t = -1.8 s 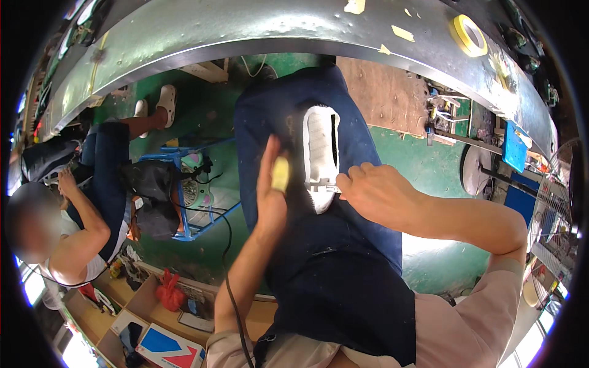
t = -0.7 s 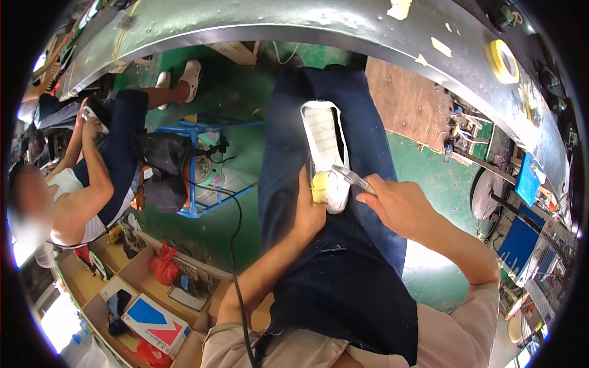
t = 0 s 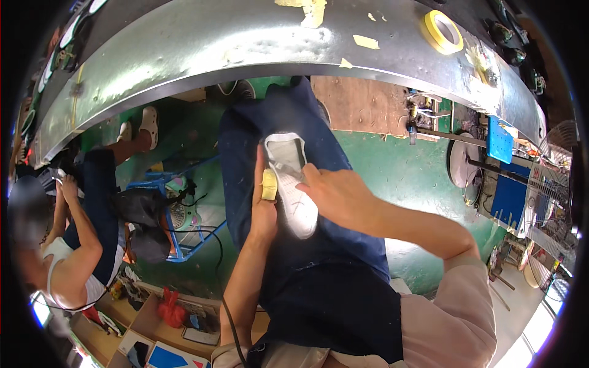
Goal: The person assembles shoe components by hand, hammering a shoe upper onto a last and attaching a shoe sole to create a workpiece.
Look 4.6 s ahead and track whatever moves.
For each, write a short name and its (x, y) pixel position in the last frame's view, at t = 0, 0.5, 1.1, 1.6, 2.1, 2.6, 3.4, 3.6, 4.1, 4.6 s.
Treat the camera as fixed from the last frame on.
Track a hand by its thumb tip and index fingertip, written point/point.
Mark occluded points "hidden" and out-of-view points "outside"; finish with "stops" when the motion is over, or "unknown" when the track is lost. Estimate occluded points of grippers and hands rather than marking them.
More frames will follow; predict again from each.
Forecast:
black shoe on green last: (290, 184) (285, 185) (292, 206) (295, 185) (290, 185) (274, 183) (282, 185) stops
metal lasting pliers with hammer head: (296, 177) (282, 164) (328, 151) (316, 204) (304, 191) (291, 206) (303, 220) (324, 222) (304, 195) (288, 186)
left hand: (276, 187)/(262, 150) (290, 180)/(252, 143) (243, 184)/(239, 153) (269, 179)/(269, 156) (265, 181)/(257, 158) (268, 195)/(251, 176) (280, 202)/(258, 170) (289, 202)/(259, 167) (291, 198)/(251, 165) (260, 169)/(266, 156)
right hand: (300, 188)/(314, 183) (298, 175)/(304, 165) (324, 172)/(318, 167) (313, 206)/(307, 210) (312, 203)/(320, 194) (291, 212)/(303, 208) (319, 230)/(327, 216) (323, 225)/(336, 231) (311, 203)/(318, 196) (291, 197)/(300, 198)

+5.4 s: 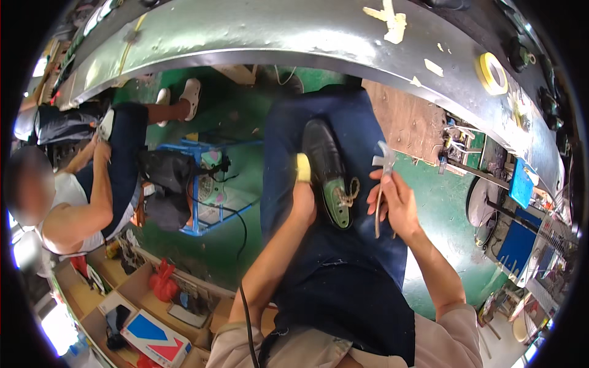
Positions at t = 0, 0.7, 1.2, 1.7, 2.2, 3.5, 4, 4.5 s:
black shoe on green last: (327, 173) (340, 156) (495, 54) outside hidden hidden hidden hidden
metal lasting pliers with hammer head: (384, 179) (482, 90) stops
black shoe on green last: hidden hidden outside outside outside outside (361, 199) (341, 190)
left hand: (297, 162)/(308, 158) (313, 133)/(322, 126) (322, 71)/(322, 39) (282, 16)/outside outside (272, 13)/(231, 3) (319, 149)/(341, 147) (306, 153)/(338, 146)
right hand: (387, 177)/(372, 182) (416, 169)/(414, 151) (511, 57)/(493, 53) outside outside unknown

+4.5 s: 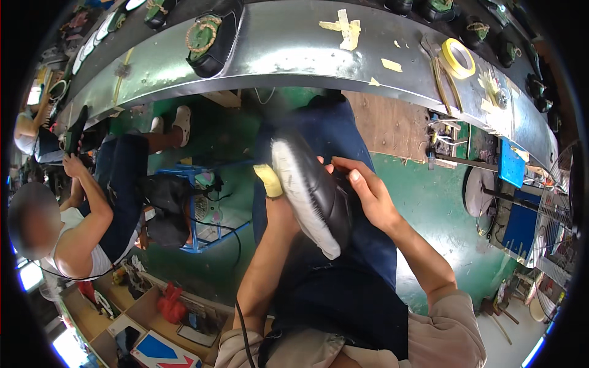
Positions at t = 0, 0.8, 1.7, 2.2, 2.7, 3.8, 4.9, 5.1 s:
metal lasting pliers with hammer head: (440, 75) (438, 62) (373, 158) (330, 181) (336, 167) (324, 187) (330, 202) (339, 202)
black shoe on green last: (311, 193) (305, 175) (312, 177) (318, 178) (318, 180) (320, 180) (317, 179) (326, 181)
left hand: (277, 165)/(305, 155) (277, 164)/(309, 157) (305, 161)/(299, 129) (302, 159)/(307, 130) (299, 156)/(309, 129) (317, 145)/(320, 130) (311, 199)/(313, 186) (318, 206)/(305, 182)
right hand: (353, 172)/(336, 167) (433, 67)/(446, 56) (371, 150)/(360, 156) (333, 180)/(323, 177) (337, 180)/(345, 177) (346, 199)/(346, 193) (337, 215)/(344, 211) (345, 215)/(354, 209)

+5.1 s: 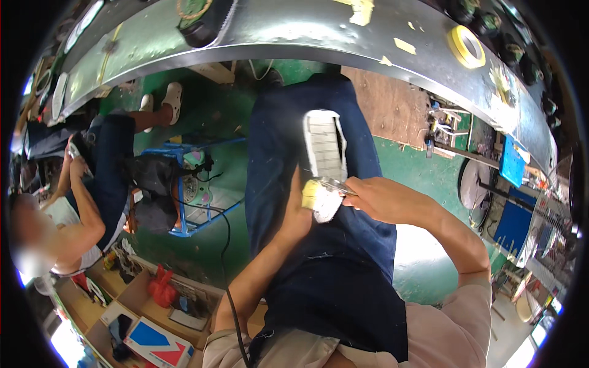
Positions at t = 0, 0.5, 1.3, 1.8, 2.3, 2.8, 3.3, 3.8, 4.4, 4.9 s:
metal lasting pliers with hammer head: (339, 188) (331, 177) (323, 161) (379, 154) (314, 188) (327, 176) (322, 180) (315, 184) (327, 198) (348, 198)
black shoe on green last: (324, 164) (324, 177) (316, 177) (323, 169) (314, 166) (317, 170) (310, 170) stops
left hand: (314, 190)/(301, 163) (311, 183)/(292, 148) (327, 183)/(291, 132) (292, 148)/(311, 144) (284, 157)/(302, 150) (293, 165)/(294, 148) (288, 169)/(291, 152) (294, 170)/(288, 145) (296, 169)/(295, 150) (320, 196)/(278, 153)
right hand: (345, 203)/(355, 196) (343, 191)/(354, 184) (329, 172)/(341, 166) (368, 162)/(361, 151) (330, 202)/(332, 194) (348, 189)/(354, 180) (326, 194)/(338, 190) (346, 198)/(343, 187) (338, 214)/(346, 206) (357, 213)/(369, 206)

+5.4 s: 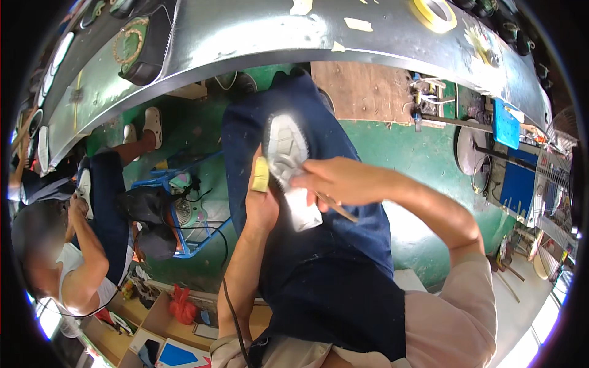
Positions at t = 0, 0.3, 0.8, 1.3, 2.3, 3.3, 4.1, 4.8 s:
metal lasting pliers with hammer head: (308, 182) (304, 194) (335, 146) (425, 68) (326, 186) (302, 114) (284, 134) (294, 105)
black shoe on green last: (291, 171) (290, 174) (287, 173) outside hidden hidden hidden hidden
black shoe on green last: (145, 46) (145, 46) (145, 46) (145, 46) (299, 162) (288, 169) (281, 167) (282, 166)
left hand: (259, 161)/(272, 141) (269, 166)/(267, 152) (280, 161)/(265, 141) (180, 90)/(137, 75) (273, 164)/(278, 153) (260, 152)/(261, 121) (255, 158)/(250, 117) (260, 156)/(257, 122)
right hand: (299, 181)/(312, 191) (304, 195)/(310, 202) (328, 159)/(340, 159) outside/(382, 9) (315, 208)/(325, 194) (293, 151)/(308, 121) (302, 149)/(300, 130) (291, 122)/(296, 112)

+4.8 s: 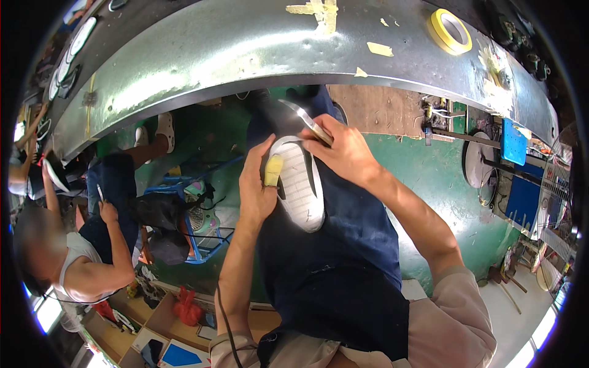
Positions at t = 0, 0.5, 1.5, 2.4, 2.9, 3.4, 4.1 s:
metal lasting pliers with hammer head: (311, 124) (316, 173) (315, 162) (310, 209) (303, 216) (325, 215) (317, 186)
black shoe on green last: (298, 184) (296, 184) (300, 190) (305, 189) (293, 191) (308, 180) (314, 195)
left hand: (276, 172)/(274, 140) (269, 167)/(270, 139) (280, 166)/(279, 133) (294, 168)/(283, 135) (276, 200)/(302, 188) (305, 192)/(316, 185) (298, 189)/(287, 162)
right hand: (308, 142)/(313, 132) (304, 174)/(309, 181) (317, 186)/(329, 180) (334, 211)/(333, 207) (311, 230)/(324, 221) (332, 226)/(345, 216) (330, 202)/(338, 190)

